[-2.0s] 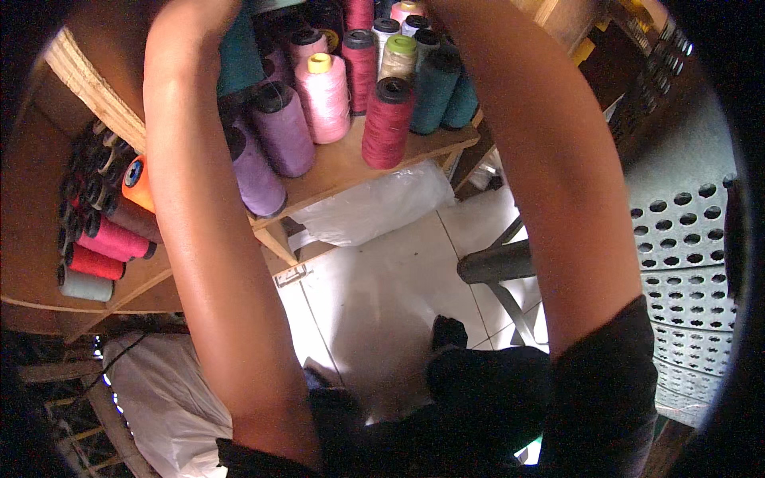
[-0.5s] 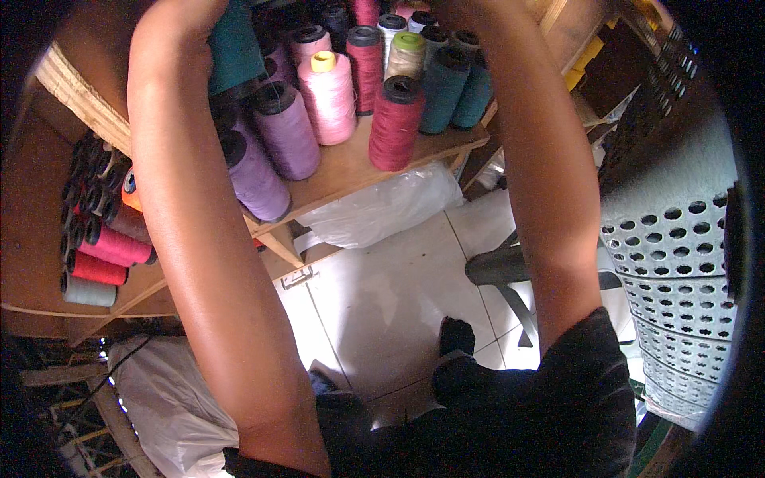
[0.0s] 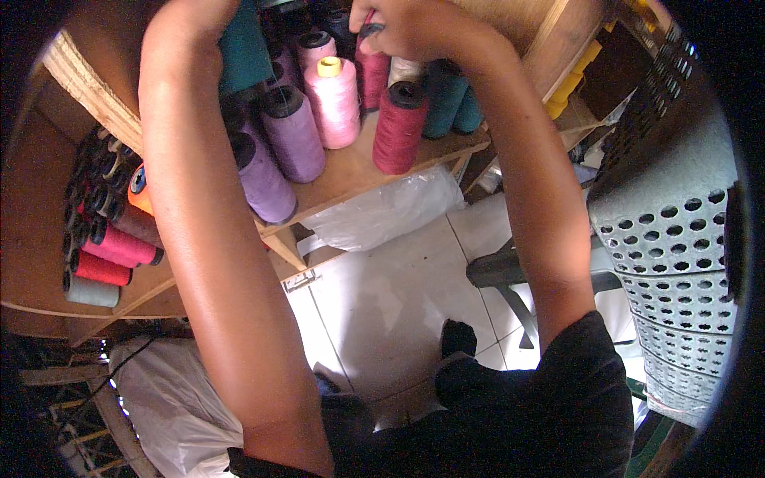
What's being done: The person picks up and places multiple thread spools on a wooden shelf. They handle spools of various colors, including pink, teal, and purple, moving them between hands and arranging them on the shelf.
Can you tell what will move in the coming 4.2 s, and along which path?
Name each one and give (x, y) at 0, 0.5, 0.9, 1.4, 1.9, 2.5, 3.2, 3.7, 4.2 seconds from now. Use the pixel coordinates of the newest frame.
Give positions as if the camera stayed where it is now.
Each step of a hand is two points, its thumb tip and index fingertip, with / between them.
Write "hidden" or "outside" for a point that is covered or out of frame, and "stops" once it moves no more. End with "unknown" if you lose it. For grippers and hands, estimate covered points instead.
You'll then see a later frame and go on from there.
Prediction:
large teal and pale blue thread spools: (245, 48) (237, 50) (241, 46) (249, 47) (248, 47) (252, 39) (262, 35) (254, 40) (266, 36)
crimson thread spool: (372, 69) (378, 3) (366, 30) (375, 21) stops
crimson thread spool: (399, 128) (399, 128) (399, 128) (399, 125) (421, 123) stops
black thread spool: hidden hidden hidden hidden hidden hidden hidden outside (365, 48)
right hand: (366, 41)/(360, 20) outside (364, 8)/outside (392, 121)/(393, 84) (422, 119)/(419, 85) outside outside outside (368, 27)/(379, 18)

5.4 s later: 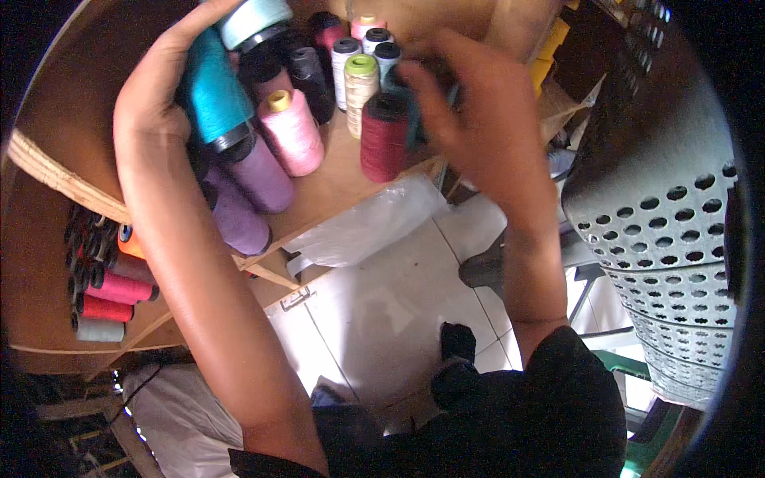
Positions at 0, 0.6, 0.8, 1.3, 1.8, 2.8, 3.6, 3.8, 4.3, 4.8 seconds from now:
large teal and pale blue thread spools: (221, 78) (217, 73) (222, 70) (213, 77) (209, 83) (226, 79) (216, 89) (216, 90) (211, 84) (206, 83)
crimson thread spool: (329, 33) (329, 33) (329, 33) (329, 33) hidden hidden (350, 51) (354, 118) (340, 116) (343, 119)
crimson thread spool: (384, 137) (384, 137) (384, 137) (377, 131) (330, 69) (320, 78) stops
left hand: outside/(250, 6) outside/(256, 17) outside/(248, 17) outside/(247, 15) outside outside outside/(254, 2) stops
right hand: (411, 76)/(418, 72) (193, 429)/(190, 425) (202, 395)/(191, 384) (375, 138)/(384, 99) (342, 39)/(337, 10) outside (389, 2)/outside (355, 96)/(359, 60) (329, 119)/(337, 70) (403, 39)/(413, 20)

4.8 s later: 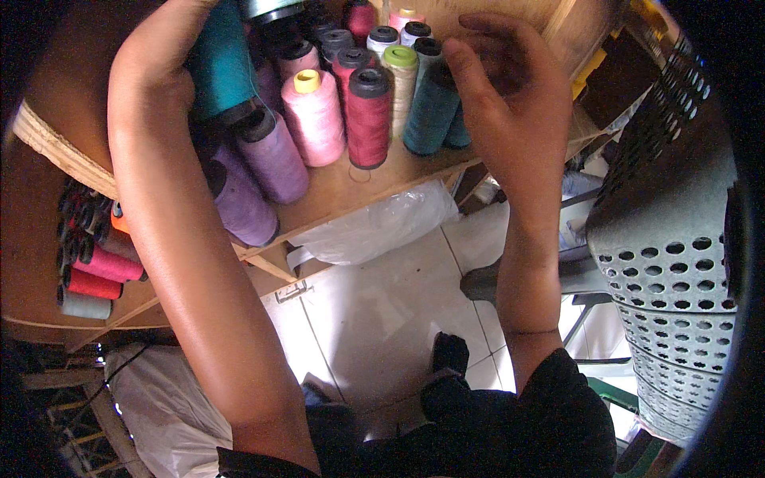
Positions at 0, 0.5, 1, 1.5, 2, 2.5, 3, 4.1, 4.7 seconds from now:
large teal and pale blue thread spools: (225, 57) (232, 53) (242, 58) (218, 66) (219, 67) (223, 64) (237, 59) (237, 48) (222, 57)
left hand: outside outside outside outside outside outside outside outside outside/(249, 7)
right hand: (453, 42)/(464, 23) (466, 59)/(476, 45) (376, 124)/(383, 111) (292, 230)/(306, 201) (246, 242)/(285, 221) (246, 237)/(283, 217) (250, 239)/(288, 209) (368, 167)/(397, 163) (357, 22)/(361, 16)

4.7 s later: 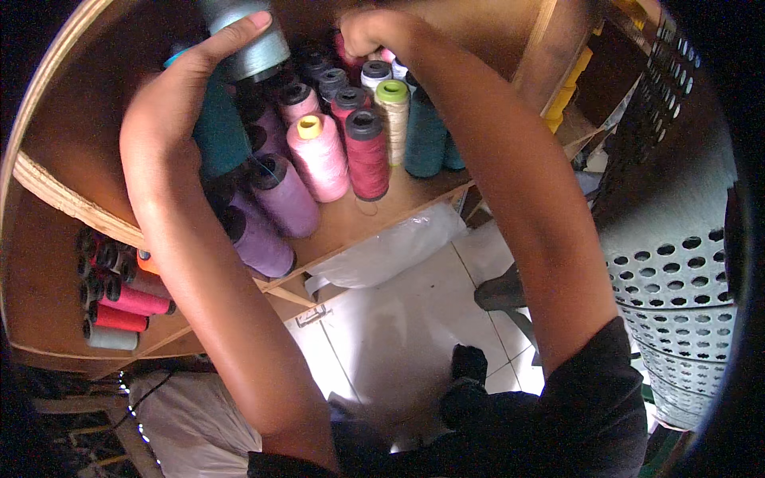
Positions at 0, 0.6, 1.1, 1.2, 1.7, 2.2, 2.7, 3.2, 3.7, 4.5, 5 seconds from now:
large teal and pale blue thread spools: (225, 105) (236, 99) (231, 98) (237, 98) (225, 94) (214, 114) (231, 109) (231, 109) (231, 110) (235, 99) (261, 95)
pink thread spool with yellow core and red label: (386, 55) (386, 55) (402, 47) (407, 49) (396, 42) (380, 31) (375, 220) (337, 201) stops
left hand: (257, 26)/(243, 53) (271, 28)/(254, 61) (267, 17)/(259, 47) (271, 18)/(264, 46) (256, 10)/(256, 37) (259, 8)/(256, 36) (268, 12)/(265, 38) (274, 13)/(266, 39) (276, 2)/(270, 28) (259, 13)/(257, 36) (278, 5)/(273, 28)
right hand: (348, 51)/(352, 45) (350, 43)/(352, 36) (364, 45)/(361, 36) (370, 46)/(366, 36) (366, 48)/(360, 35) (414, 6)/outside (385, 216)/(385, 140) (327, 230)/(350, 151) (326, 228)/(363, 177) (338, 244)/(375, 197) (398, 138)/(434, 107)

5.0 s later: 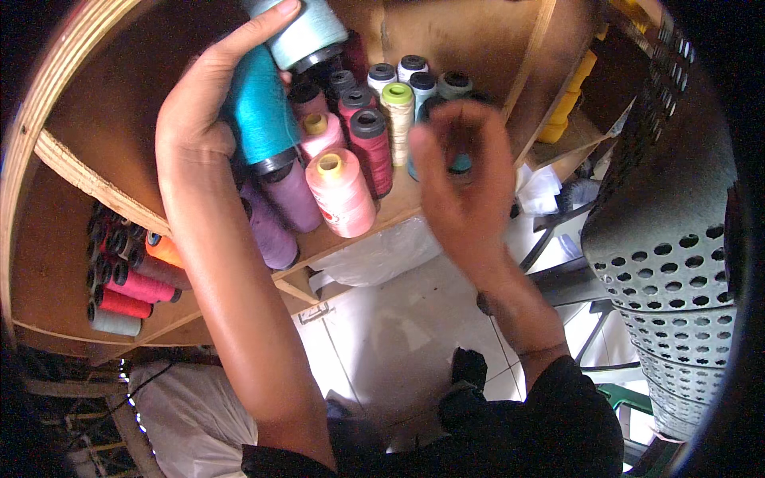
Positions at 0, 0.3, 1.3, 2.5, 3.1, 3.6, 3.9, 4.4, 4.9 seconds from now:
large teal and pale blue thread spools: (267, 96) (303, 79) (249, 99) (227, 104) (235, 105) (240, 102) (240, 101) (244, 98) (245, 94)
small pale blue thread spool: (454, 85) (454, 85) (454, 85) (445, 83) (363, 42) (357, 58) (356, 57) (368, 50) (395, 44)
left hand: (283, 11)/(279, 31) outside/(312, 23) (281, 23)/(266, 38) (282, 42)/(245, 67) (277, 32)/(245, 46) (285, 34)/(257, 56) (281, 35)/(253, 57) (289, 31)/(258, 59) (284, 25)/(255, 57)
right hand: (396, 138)/(431, 109) (454, 35)/(450, 26) (484, 124)/(488, 85) (433, 57)/(434, 39) (362, 18)/(365, 19) (353, 54)/(362, 52) (353, 54)/(359, 44) (366, 48)/(364, 32) (414, 45)/(404, 22)

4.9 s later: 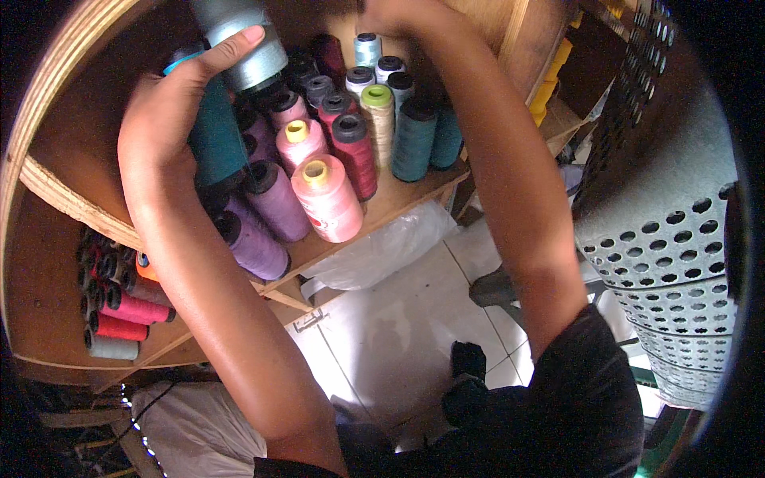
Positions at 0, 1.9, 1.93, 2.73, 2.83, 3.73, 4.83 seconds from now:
dark teal thread spool: (446, 139) (433, 113) (443, 98) (321, 63) hidden hidden (325, 56)
left hand: (253, 43)/(227, 77) (244, 55)/(224, 86) (245, 56)/(227, 86) (244, 45)/(235, 66) (246, 46)/(238, 66) (246, 48)/(231, 67) (264, 43)/(233, 76)
right hand: (378, 50)/(368, 29) (425, 119)/(442, 78) (432, 106)/(451, 63) (321, 79)/(340, 61) (321, 60)/(341, 53) (315, 44)/(324, 36) (405, 117)/(418, 82)

